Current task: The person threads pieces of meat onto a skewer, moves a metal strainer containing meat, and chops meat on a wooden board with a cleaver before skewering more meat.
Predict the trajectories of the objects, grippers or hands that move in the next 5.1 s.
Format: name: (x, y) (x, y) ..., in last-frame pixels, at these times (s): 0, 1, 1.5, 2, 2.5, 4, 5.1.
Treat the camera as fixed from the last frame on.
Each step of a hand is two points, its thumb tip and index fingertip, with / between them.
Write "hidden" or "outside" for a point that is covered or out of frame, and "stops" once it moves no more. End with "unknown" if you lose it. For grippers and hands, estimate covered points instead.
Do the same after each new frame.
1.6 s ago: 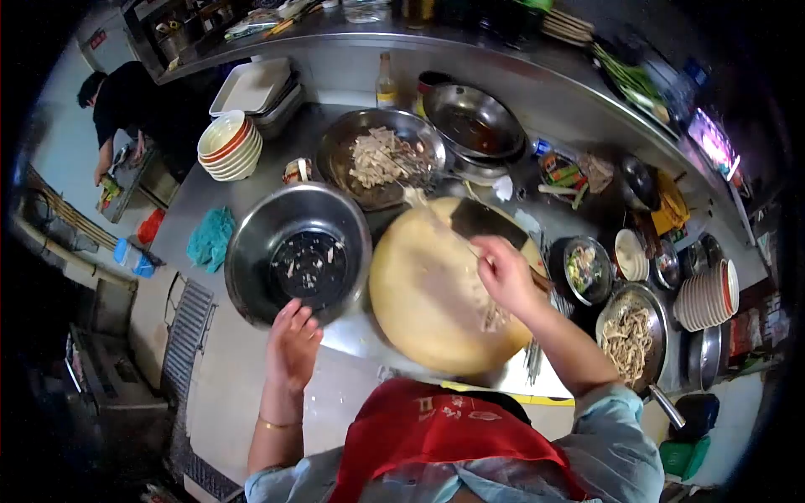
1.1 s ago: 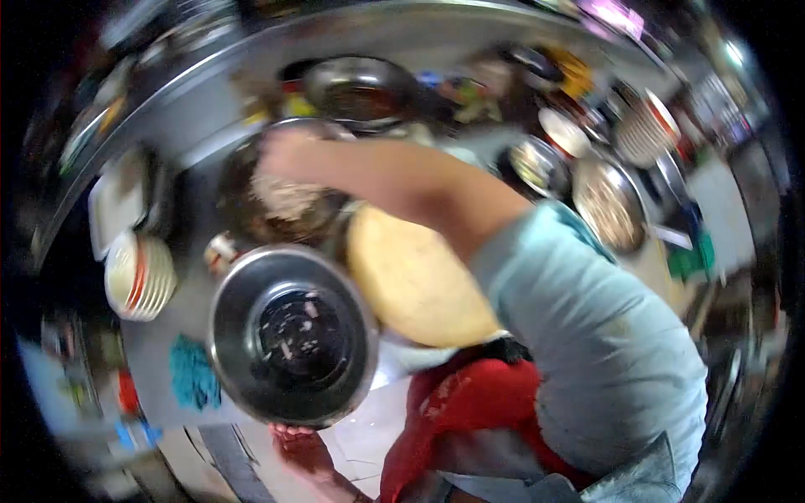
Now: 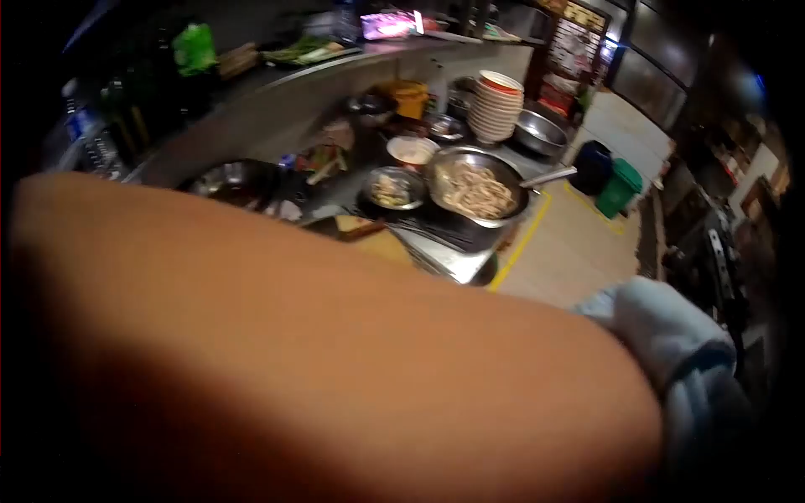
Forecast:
left hand: (251, 436)/(252, 421) (235, 416)/(233, 409) (260, 417)/(258, 408) (286, 370)/(286, 362) (332, 316)/(331, 305) (352, 316)/(349, 314) (368, 311)/(360, 309)
right hand: (324, 441)/(295, 427) (550, 169)/(508, 148) (557, 146)/(517, 139) (650, 128)/(600, 122) (517, 167)/(506, 190) (441, 248)/(445, 245) (464, 265)/(453, 263)

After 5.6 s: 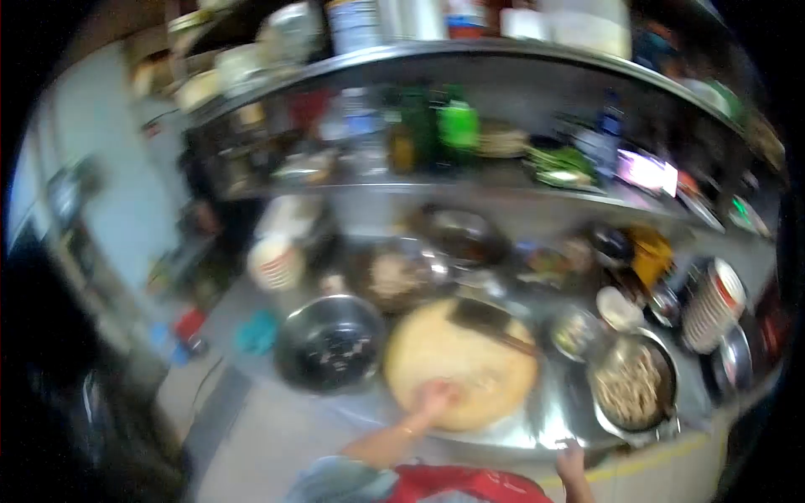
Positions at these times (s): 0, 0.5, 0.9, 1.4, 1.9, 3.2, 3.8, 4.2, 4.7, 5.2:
thin metal meat skewer: hidden hidden hidden hidden (513, 430) (500, 420) (515, 436) (499, 428) (493, 421) (497, 419)
small pale meat piece: hidden hidden hidden hidden (477, 350) (497, 413) (501, 435) (496, 424) (491, 418) (498, 419)
small pale meat piece: hidden hidden hidden hidden hidden hidden (490, 376) (473, 362) (466, 365) (498, 408)
left hand: (452, 389)/(452, 385) (446, 387)/(445, 387) (452, 389)/(458, 385) (473, 370)/(483, 370) (463, 346)/(482, 349) (491, 408)/(500, 405) (483, 375)/(482, 373) (467, 355)/(473, 357) (461, 356)/(467, 356) (492, 401)/(497, 403)
right hand: (560, 445)/(559, 440) (557, 391)/(554, 379) (554, 430)/(548, 425) (585, 431)/(576, 425) (536, 438)/(524, 431) (508, 431)/(498, 428) (530, 446)/(521, 442) (508, 441)/(499, 435) (503, 434)/(496, 426) (509, 433)/(500, 428)

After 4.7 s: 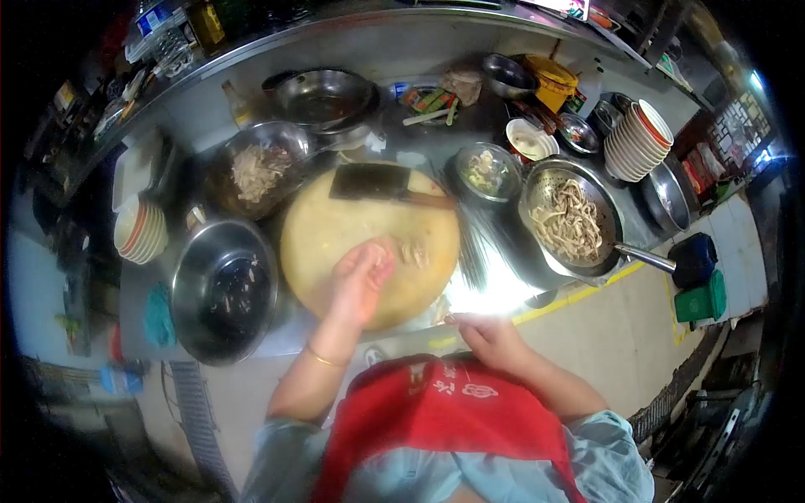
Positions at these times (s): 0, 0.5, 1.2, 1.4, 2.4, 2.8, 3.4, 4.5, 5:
thin metal meat skewer: (444, 314) (447, 308) (468, 306) (449, 311) (442, 319) (459, 318) (488, 301) (466, 307) (449, 323)
small pale meat piece: (440, 311) (448, 307) (468, 306) (449, 310) (442, 317) (460, 319) hidden hidden hidden
small pale meat piece: (381, 255) (440, 291) (458, 287) (435, 294) (429, 303) (449, 302) hidden hidden hidden
pale meat strip: hidden hidden (402, 245) (385, 249) (384, 258) (429, 269) (483, 286) (458, 294) (439, 310)
left hand: (370, 247)/(377, 244) (430, 285)/(436, 284) (400, 251)/(399, 246) (381, 249)/(389, 243) (376, 255)/(386, 257) (425, 268)/(434, 271) (399, 239)/(399, 235) (375, 288)/(376, 285) (376, 258)/(387, 256)
right hand: (463, 326)/(450, 318) (469, 321)/(455, 317) (488, 324)/(475, 320) (471, 326)/(459, 323) (465, 333)/(452, 327) (478, 331)/(464, 328) (501, 319)/(487, 315) (485, 321)/(469, 319) (467, 336)/(455, 332)

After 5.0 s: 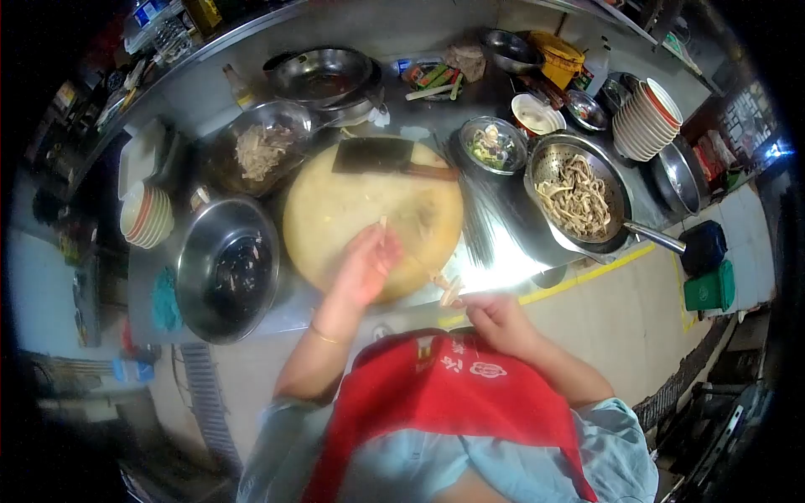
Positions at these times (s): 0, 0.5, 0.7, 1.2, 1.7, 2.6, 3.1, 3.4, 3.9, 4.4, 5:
thin metal meat skewer: (450, 294) (449, 292) (452, 286) (442, 281) (454, 270) (489, 268) (440, 284) (471, 267) (495, 270) (440, 268) (436, 273)
pale meat strip: (382, 226) (376, 232) (376, 233) (378, 230) (438, 255) (482, 253) (428, 273) (461, 258) hidden hidden hidden
pale meat strip: hidden hidden hidden hidden hidden hidden hidden hidden (411, 205) (362, 207) (367, 216)
left hand: (375, 227)/(387, 225) (372, 229)/(378, 229) (372, 229)/(377, 230) (374, 229)/(378, 229) (428, 246)/(433, 247) (410, 221)/(411, 218) (358, 227)/(366, 221) (379, 238)/(379, 228) (416, 207)/(416, 202) (354, 211)/(358, 201) (356, 217)/(359, 209)
right hand: (469, 308)/(456, 303) (471, 315)/(457, 300) (473, 312)/(460, 297) (464, 312)/(454, 291) (475, 294)/(465, 278) (495, 289)/(489, 277) (458, 300)/(447, 291) (484, 289)/(473, 281) (510, 296)/(498, 289) (465, 288)/(449, 282) (464, 292)/(448, 289)

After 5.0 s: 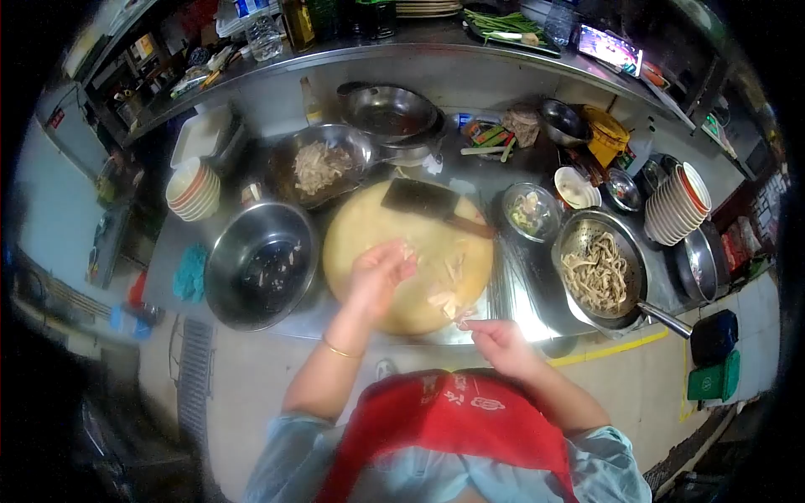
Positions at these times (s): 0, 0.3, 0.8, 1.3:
thin metal meat skewer: (455, 314) (458, 317) (455, 308) (388, 283)
pale meat strip: (407, 251) (411, 256) (435, 275) (356, 259)
left hand: (398, 250)/(401, 243) (400, 250)/(409, 248) (425, 268)/(435, 264) (359, 275)/(366, 262)
right hand: (476, 336)/(463, 331) (477, 338)/(465, 332) (477, 333)/(463, 325) (431, 310)/(424, 302)

